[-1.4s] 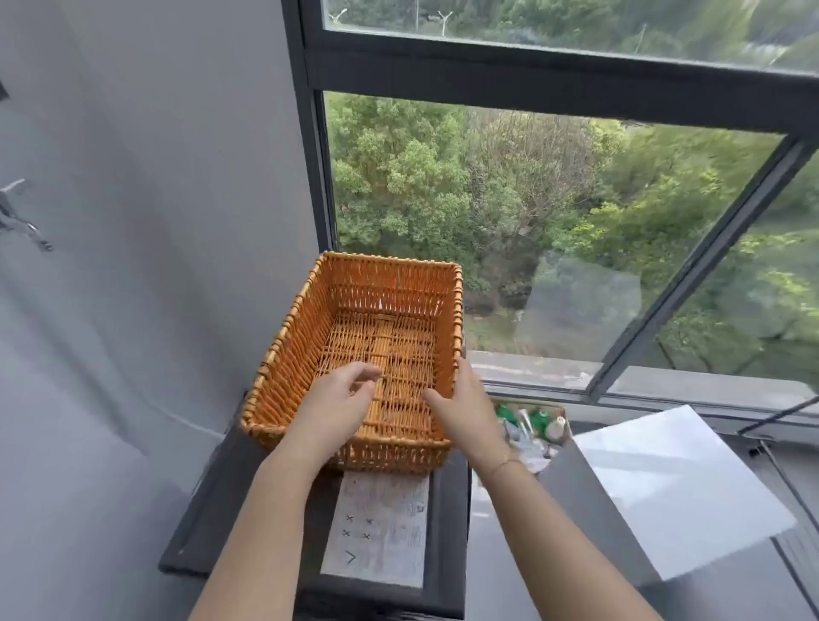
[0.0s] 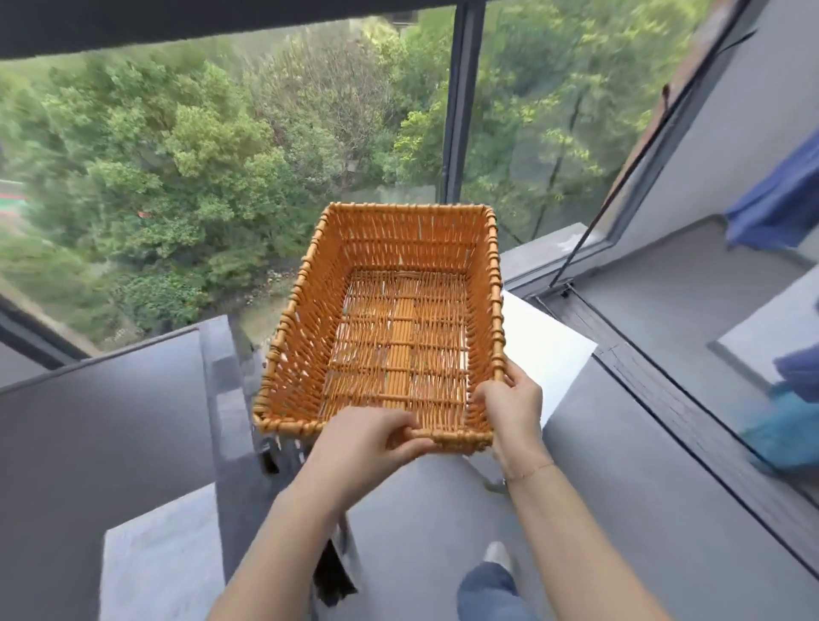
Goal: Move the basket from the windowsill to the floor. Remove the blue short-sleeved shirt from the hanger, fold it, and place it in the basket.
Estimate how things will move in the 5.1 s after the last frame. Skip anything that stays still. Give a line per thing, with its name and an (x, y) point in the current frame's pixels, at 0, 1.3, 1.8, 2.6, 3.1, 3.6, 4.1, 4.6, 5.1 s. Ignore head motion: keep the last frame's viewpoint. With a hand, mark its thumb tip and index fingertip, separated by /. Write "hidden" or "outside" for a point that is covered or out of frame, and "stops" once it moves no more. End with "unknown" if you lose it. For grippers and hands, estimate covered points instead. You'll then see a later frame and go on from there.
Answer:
orange wicker basket: (397, 327) (521, 356) (553, 352) stops
left hand: (437, 441)/(412, 431) (514, 412)/(510, 410) (548, 336)/(548, 342) outside outside outside outside outside outside
right hand: (474, 400)/(475, 359) (550, 409)/(554, 397) (603, 357)/(603, 350) outside outside outside outside outside outside

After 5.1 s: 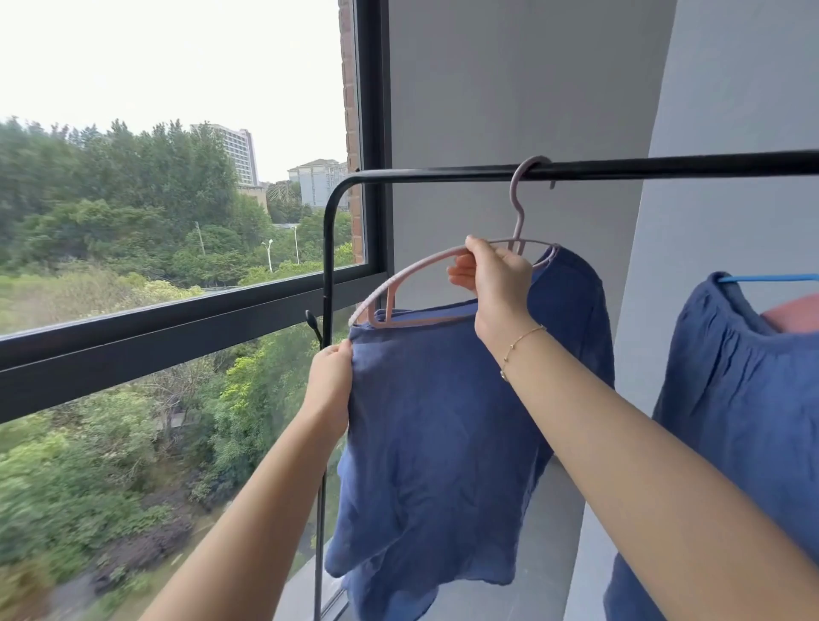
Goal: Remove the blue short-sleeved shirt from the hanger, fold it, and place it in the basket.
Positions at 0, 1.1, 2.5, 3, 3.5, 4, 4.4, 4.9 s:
blue short-sleeved shirt: (448, 435) (436, 477) outside outside hidden hidden hidden hidden
pink plastic hanger: (480, 259) (483, 257) (557, 322) (557, 322) hidden hidden hidden hidden
left hand: (351, 342)/(364, 354) (397, 323)/(350, 335) (386, 499)/(339, 532) outside unknown
right hand: (471, 243)/(462, 252) (496, 224)/(485, 239) outside outside unknown

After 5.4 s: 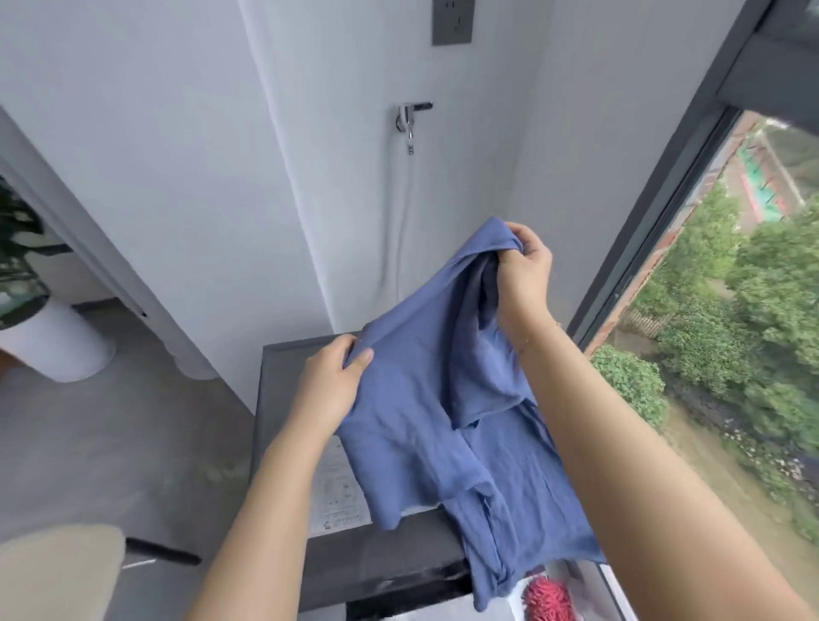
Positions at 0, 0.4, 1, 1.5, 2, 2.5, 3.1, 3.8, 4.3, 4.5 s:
blue short-sleeved shirt: (454, 423) (377, 431) (401, 436) (408, 430) (412, 423) (411, 407) (417, 405) (407, 409) (391, 415) (388, 414)
left hand: (366, 348)/(355, 364) (283, 367)/(277, 367) (349, 406)/(335, 381) (344, 393)/(310, 395) (328, 344)/(336, 349) (378, 375)/(367, 357) (401, 412)/(382, 384) (302, 466)/(244, 446) (230, 486)/(227, 472) (289, 474)/(286, 459)
right hand: (503, 256)/(487, 237) (368, 289)/(368, 272) (448, 417)/(440, 400) (461, 380)/(452, 386) (482, 359)/(471, 370) (469, 367)/(467, 358) (456, 365)/(461, 336) (436, 463)/(429, 494) (399, 489)/(395, 506) (451, 484)/(438, 492)

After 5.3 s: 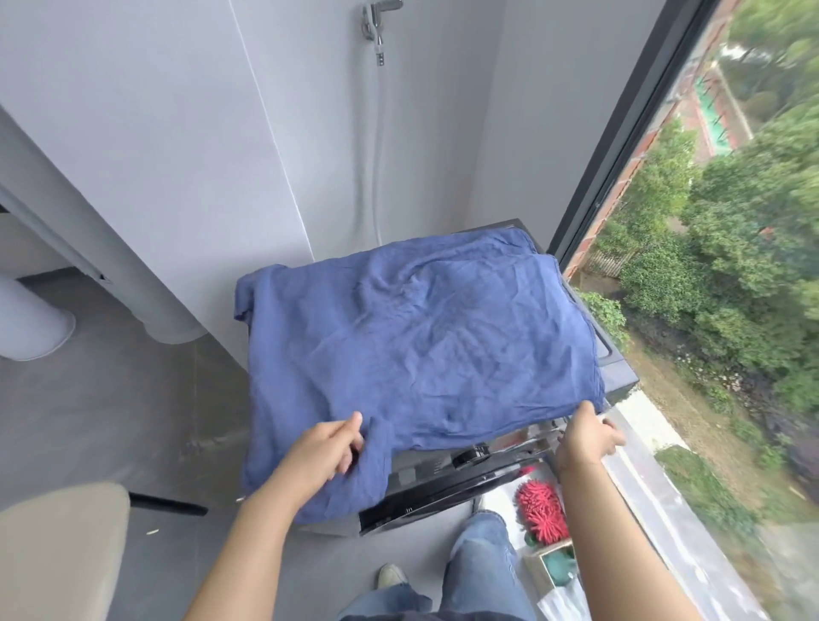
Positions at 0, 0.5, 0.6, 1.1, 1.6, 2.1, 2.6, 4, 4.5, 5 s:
blue short-sleeved shirt: (416, 352) (412, 357) (410, 364) (409, 369) (415, 329) (423, 316) (405, 320) (397, 318) (415, 310) (416, 309)
left hand: (360, 415)/(358, 453) (393, 465)/(387, 461) (394, 479)/(396, 477) (385, 491)/(396, 468) (367, 364)/(351, 369) (288, 371)/(308, 351) (304, 446)/(283, 388) (212, 441)/(209, 430) (291, 310)/(277, 303) (297, 316)/(281, 303)
right hand: (582, 406)/(595, 415) (574, 394)/(571, 403) (597, 393)/(589, 406) (573, 408)/(567, 420) (569, 327)/(576, 343) (468, 313)/(463, 316) (361, 369)/(377, 381) (375, 369)/(397, 341) (348, 309)/(360, 312) (350, 313)/(352, 305)

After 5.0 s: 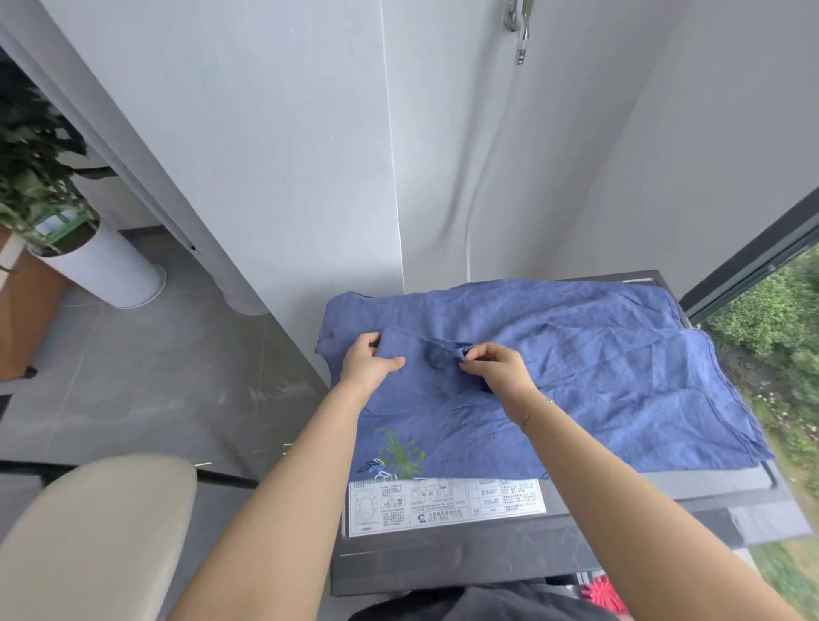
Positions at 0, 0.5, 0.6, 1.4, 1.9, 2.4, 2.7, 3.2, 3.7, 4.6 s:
blue short-sleeved shirt: (540, 378) (530, 384) (530, 383) (515, 385) (535, 408) (536, 434) (536, 434) (536, 409) (546, 400) (549, 442)
left hand: (404, 360)/(385, 339) (336, 424)/(374, 418) (335, 431)/(383, 418) (442, 455)/(446, 445) (471, 492)/(477, 473) (496, 473)/(499, 473) (512, 402)/(517, 403) (514, 318)/(513, 304) (509, 317)/(521, 318) (560, 439)/(567, 435)
right hand: (463, 369)/(470, 365) (509, 454)/(479, 455) (517, 454)/(489, 462) (630, 425)/(638, 431) (722, 469)/(742, 454) (731, 470)/(770, 456) (628, 413)/(626, 393) (647, 320)/(644, 301) (656, 297)/(647, 293) (732, 437)/(740, 430)

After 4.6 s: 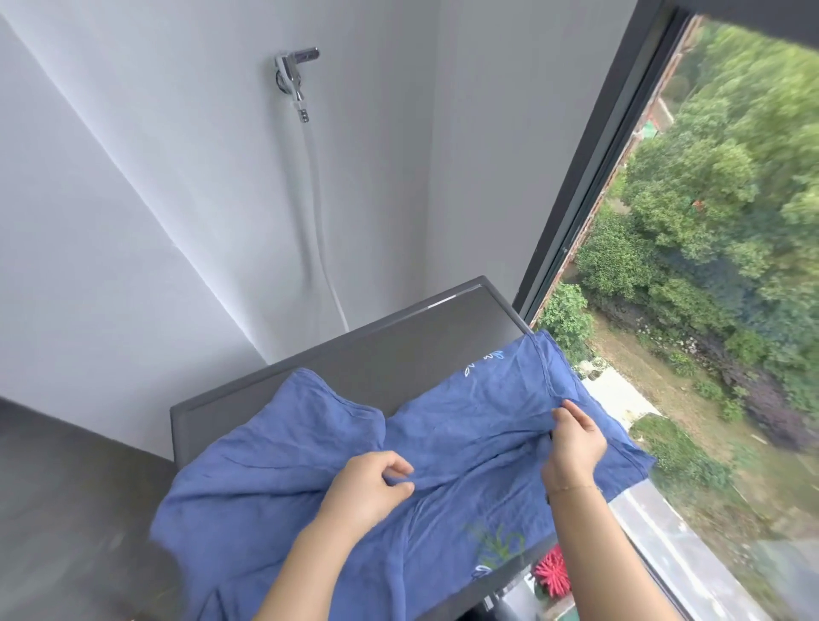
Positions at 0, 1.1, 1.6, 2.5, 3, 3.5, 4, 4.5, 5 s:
blue short-sleeved shirt: (409, 480) (389, 488) (399, 519) (413, 513) (410, 512) (400, 514) (418, 496) (426, 505) (439, 486)
left hand: (408, 479)/(413, 472) (270, 400)/(266, 407) (243, 595)/(222, 586) (221, 603)/(262, 525) (334, 508)/(337, 497) (439, 454)/(442, 421) (474, 435)/(470, 439) (504, 424)/(503, 428) (549, 378)/(531, 368)
right hand: (556, 412)/(563, 402) (347, 427)/(359, 424) (360, 512)/(342, 483) (343, 488)/(350, 471) (404, 477)/(385, 472) (562, 428)/(553, 418) (567, 395)/(564, 396) (608, 422)/(603, 418) (602, 442)/(619, 427)

